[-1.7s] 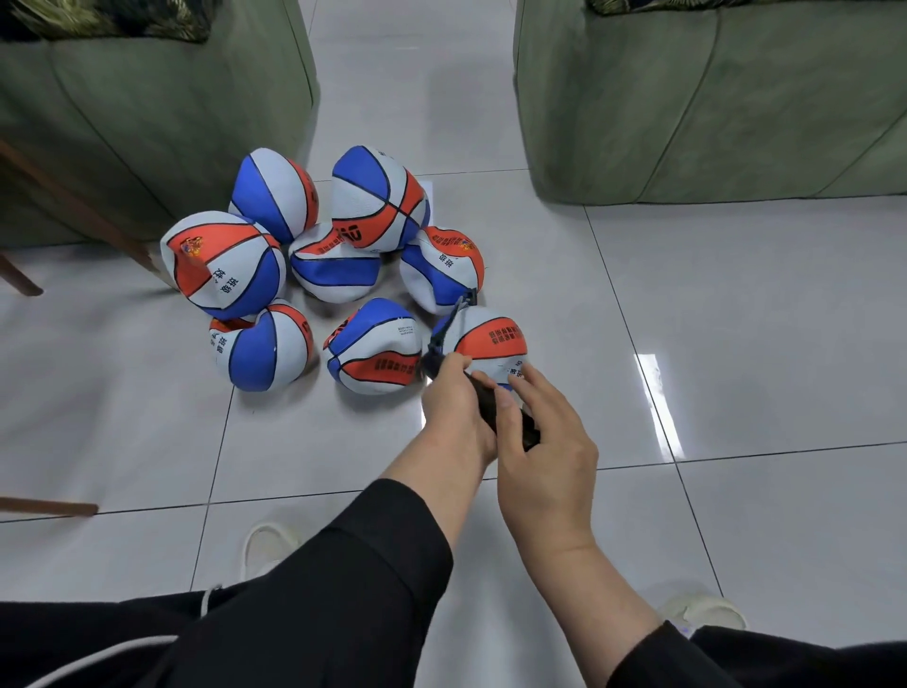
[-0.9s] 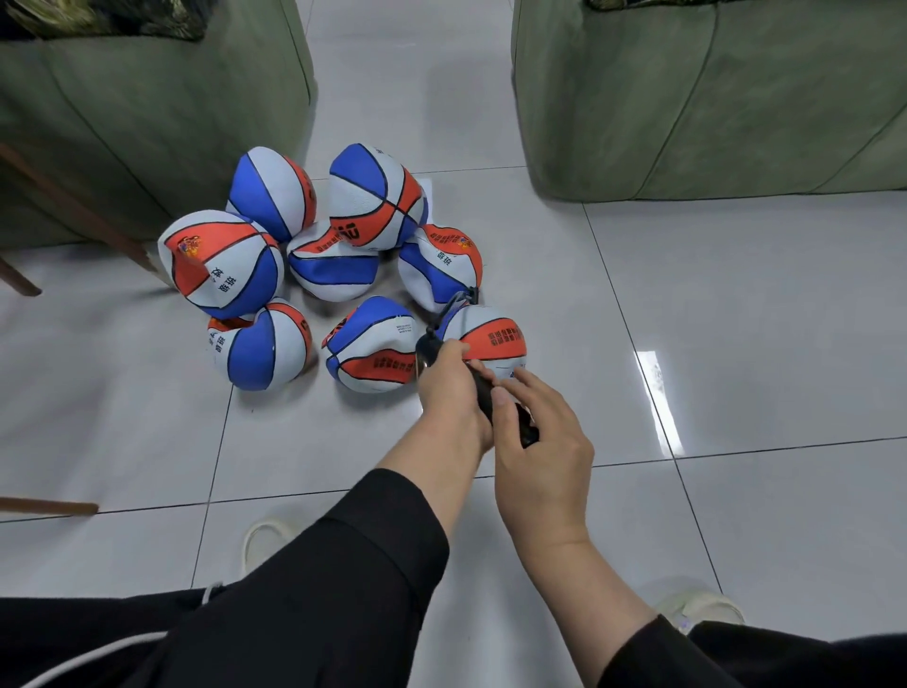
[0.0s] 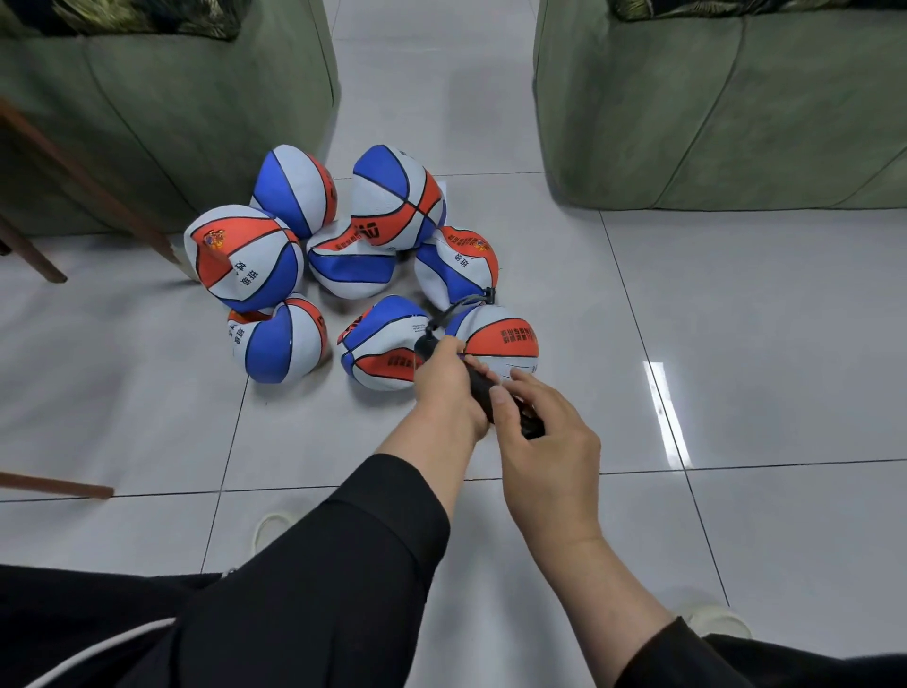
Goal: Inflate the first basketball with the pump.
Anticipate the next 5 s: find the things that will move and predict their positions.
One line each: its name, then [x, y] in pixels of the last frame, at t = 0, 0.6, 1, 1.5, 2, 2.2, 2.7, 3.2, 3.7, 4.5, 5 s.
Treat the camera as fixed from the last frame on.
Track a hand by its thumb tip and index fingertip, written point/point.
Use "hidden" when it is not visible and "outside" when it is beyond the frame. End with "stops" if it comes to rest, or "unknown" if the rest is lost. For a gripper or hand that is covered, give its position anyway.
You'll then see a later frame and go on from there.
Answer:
black hand pump with hose: [478, 386] [476, 369] [428, 352] [456, 382] [452, 361] [474, 372] [442, 350] [479, 379] [453, 369] [458, 368] [473, 362]
left hand: [473, 345]/[467, 354] [472, 338]/[474, 347] [421, 302]/[417, 310] [445, 327]/[445, 337] [432, 295]/[436, 317] [458, 320]/[464, 337] [427, 284]/[429, 300] [466, 327]/[470, 341] [449, 329]/[443, 331] [452, 331]/[446, 335] [470, 320]/[463, 322]
right hand: [503, 393]/[500, 377] [498, 368]/[499, 349] [482, 385]/[480, 372] [459, 419]/[470, 420] [484, 399]/[489, 392] [507, 378]/[513, 366] [484, 406]/[476, 422] [524, 382]/[509, 379] [515, 395]/[504, 392] [521, 385]/[512, 375] [517, 390]/[509, 387]

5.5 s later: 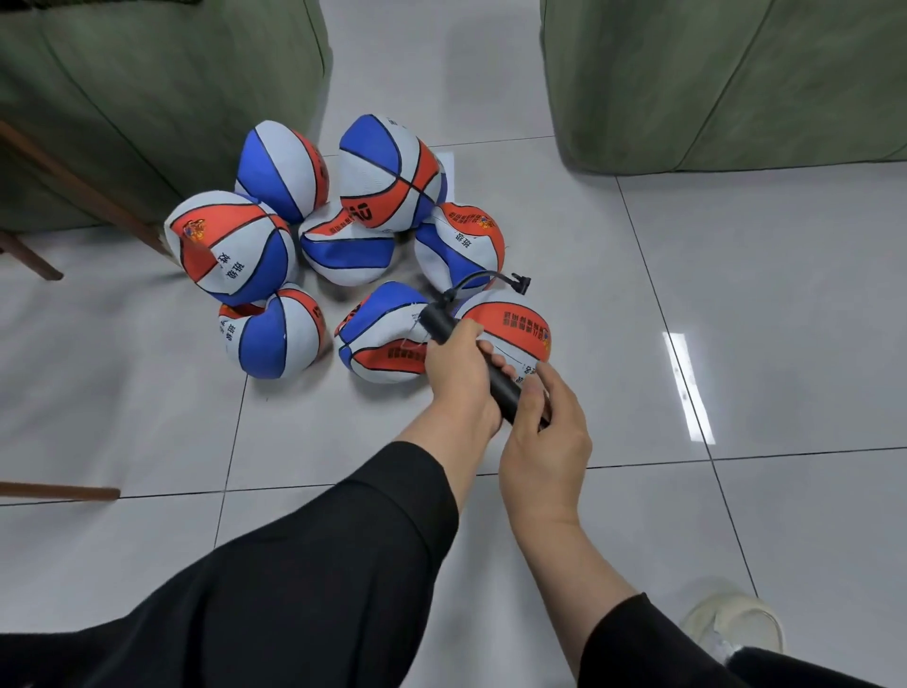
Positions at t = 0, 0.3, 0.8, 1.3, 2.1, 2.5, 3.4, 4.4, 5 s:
black hand pump with hose: [490, 374] [466, 360] [482, 389] [421, 351] [432, 352] [488, 375] [499, 370] [488, 384] [457, 367]
left hand: [489, 335]/[480, 334] [468, 316]/[457, 319] [480, 352]/[471, 355] [405, 306]/[396, 314] [420, 309]/[413, 315] [484, 342]/[478, 337] [491, 335]/[481, 329] [477, 348]/[466, 340] [440, 329]/[429, 322]
right hand: [532, 378]/[537, 361] [511, 392]/[514, 375] [518, 386]/[526, 365] [524, 377]/[522, 362] [532, 382]/[525, 373] [536, 377]/[527, 367] [555, 380]/[533, 376] [534, 380]/[528, 371] [546, 389]/[525, 395]

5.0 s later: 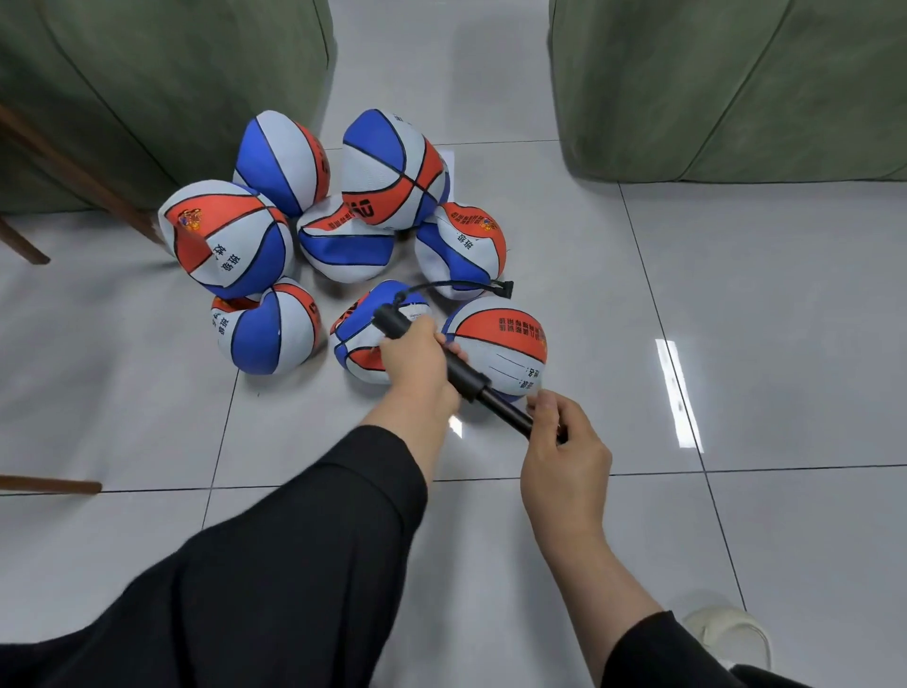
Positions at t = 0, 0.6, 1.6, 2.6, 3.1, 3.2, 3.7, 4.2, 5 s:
black hand pump with hose: [456, 372] [488, 386] [456, 387] [429, 396] [449, 405] [450, 406] [449, 384] [492, 357] [515, 343]
red, white and blue basketball: [495, 348] [495, 348] [494, 331] [504, 349] [507, 346] [506, 347] [505, 355] [512, 336] [512, 336]
left hand: [439, 332]/[429, 325] [476, 351]/[465, 344] [457, 346]/[452, 353] [511, 383]/[462, 352] [459, 397]/[429, 388] [459, 397]/[450, 384] [463, 346]/[463, 360] [490, 313]/[489, 325] [511, 308]/[505, 320]
right hand: [547, 398]/[526, 404] [547, 382]/[524, 379] [494, 319]/[516, 291] [488, 351]/[533, 327] [509, 331]/[537, 320] [510, 330]/[533, 321] [510, 349]/[532, 330] [526, 375]/[521, 359] [572, 330]/[549, 324]

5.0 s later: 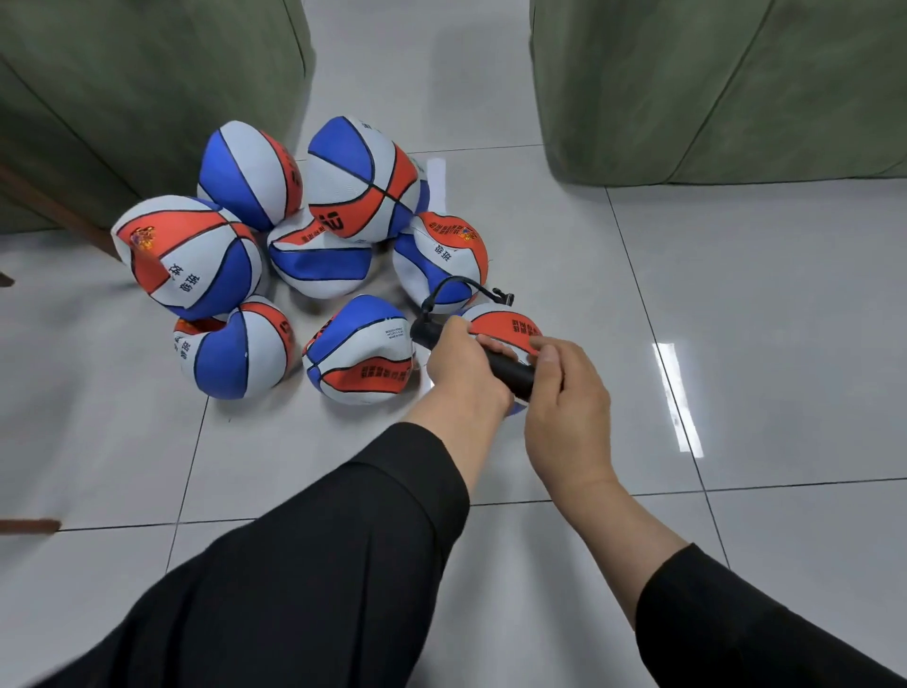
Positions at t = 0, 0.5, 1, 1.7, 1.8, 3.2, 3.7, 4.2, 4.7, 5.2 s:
black hand pump with hose: [492, 365] [454, 344] [471, 346] [496, 365] [488, 369] [485, 358] [456, 370] [425, 371] [414, 384] [402, 387]
red, white and blue basketball: [492, 356] [492, 356] [492, 356] [492, 356] [492, 356] [492, 356] [492, 356] [482, 355] [481, 363] [468, 358]
left hand: [488, 326]/[481, 339] [445, 307]/[436, 309] [462, 317]/[450, 322] [487, 330]/[485, 334] [480, 338]/[476, 344] [474, 330]/[458, 315] [453, 320]/[444, 315] [456, 323]/[433, 320] [452, 346]/[423, 313] [504, 416]/[502, 368]
right hand: [552, 351]/[527, 344] [549, 357]/[522, 345] [530, 347]/[514, 328] [557, 352]/[541, 326] [541, 359]/[527, 335] [548, 376]/[532, 351] [533, 331]/[531, 321] [516, 327]/[535, 322] [535, 347]/[534, 358] [521, 379]/[528, 375]

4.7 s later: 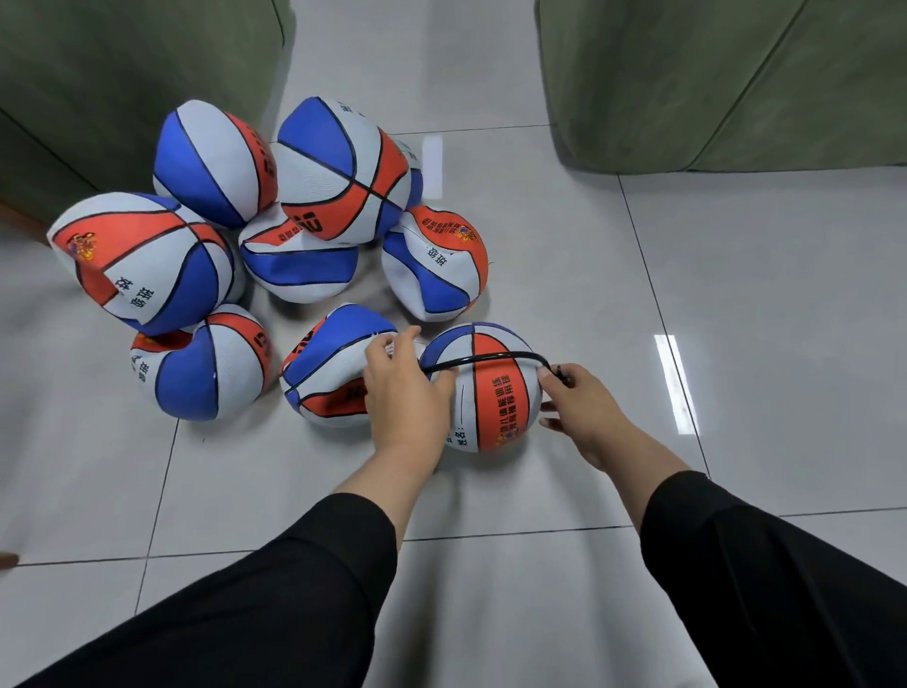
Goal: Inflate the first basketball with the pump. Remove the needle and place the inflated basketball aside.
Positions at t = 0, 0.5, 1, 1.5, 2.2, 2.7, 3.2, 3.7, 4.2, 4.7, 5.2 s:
black hand pump with hose: [405, 409] [391, 414] [391, 414] [394, 408] [423, 434] [375, 483] [375, 485] [384, 492] [375, 480] [414, 524] [452, 579]
red, white and blue basketball: [480, 387] [465, 382] [468, 377] [470, 375] [462, 396] [507, 364] [532, 346] [546, 348] stops
red, white and blue basketball: [339, 365] [339, 365] [339, 365] [339, 365] [339, 365] [339, 365] [339, 365] [339, 365] [351, 357] [362, 384] [366, 459]
left hand: [447, 368]/[415, 329] [507, 447]/[504, 393] [497, 436]/[509, 367] [500, 421]/[504, 368] [493, 319]/[483, 329] [396, 328]/[381, 370] [370, 338]/[373, 363] [387, 355]/[401, 355] [362, 392]/[307, 326] [341, 410]/[315, 386] [371, 484]/[340, 411]
right hand: [541, 366]/[540, 376] [526, 403]/[533, 398] [532, 396]/[540, 397] [565, 389]/[572, 396] [486, 338]/[473, 299] [516, 369]/[519, 338] [522, 351]/[523, 319] [412, 337]/[392, 343] [430, 316]/[415, 325] [443, 319]/[427, 335] [394, 417]/[389, 428]

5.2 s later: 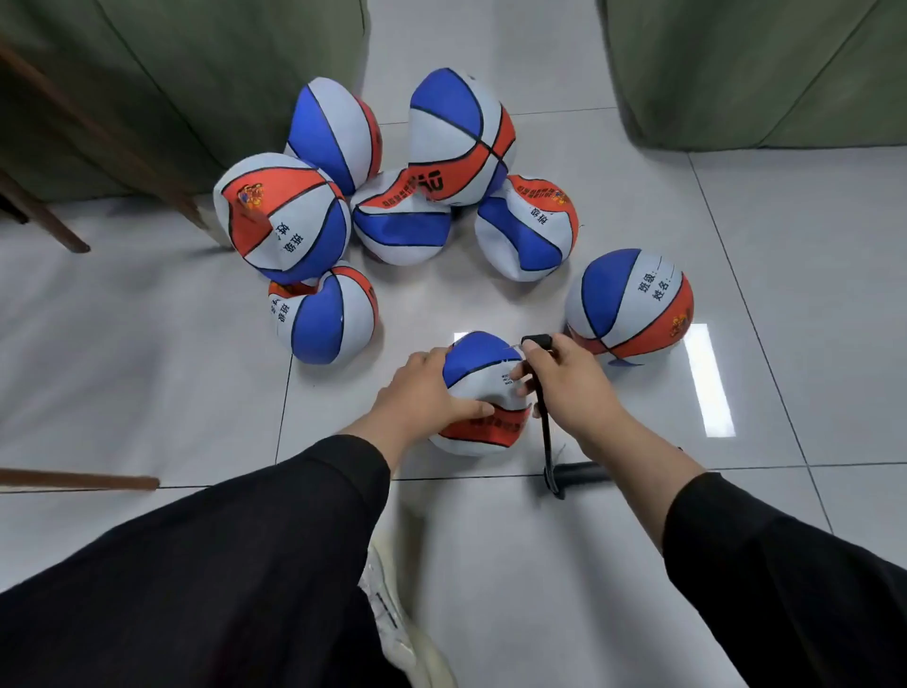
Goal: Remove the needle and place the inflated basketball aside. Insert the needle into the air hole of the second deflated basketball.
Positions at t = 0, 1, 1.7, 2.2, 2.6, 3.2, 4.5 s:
black hand pump with hose: [595, 472] [593, 473] [600, 471] [602, 464] [615, 464] [632, 464] [546, 397]
red, white and blue basketball: [479, 394] [469, 392] [474, 397] [473, 394] [471, 392] [470, 380] [433, 321]
left hand: [496, 408]/[455, 351] [470, 399]/[448, 338] [476, 403]/[459, 340] [476, 399]/[456, 341] [478, 398]/[465, 330] [476, 384]/[452, 316] [527, 355]/[534, 374]
right hand: [527, 342]/[519, 354] [508, 347]/[506, 358] [492, 369]/[500, 370] [497, 354]/[513, 361] [477, 370]/[494, 372] [590, 388]/[582, 390] [527, 413]/[532, 397]

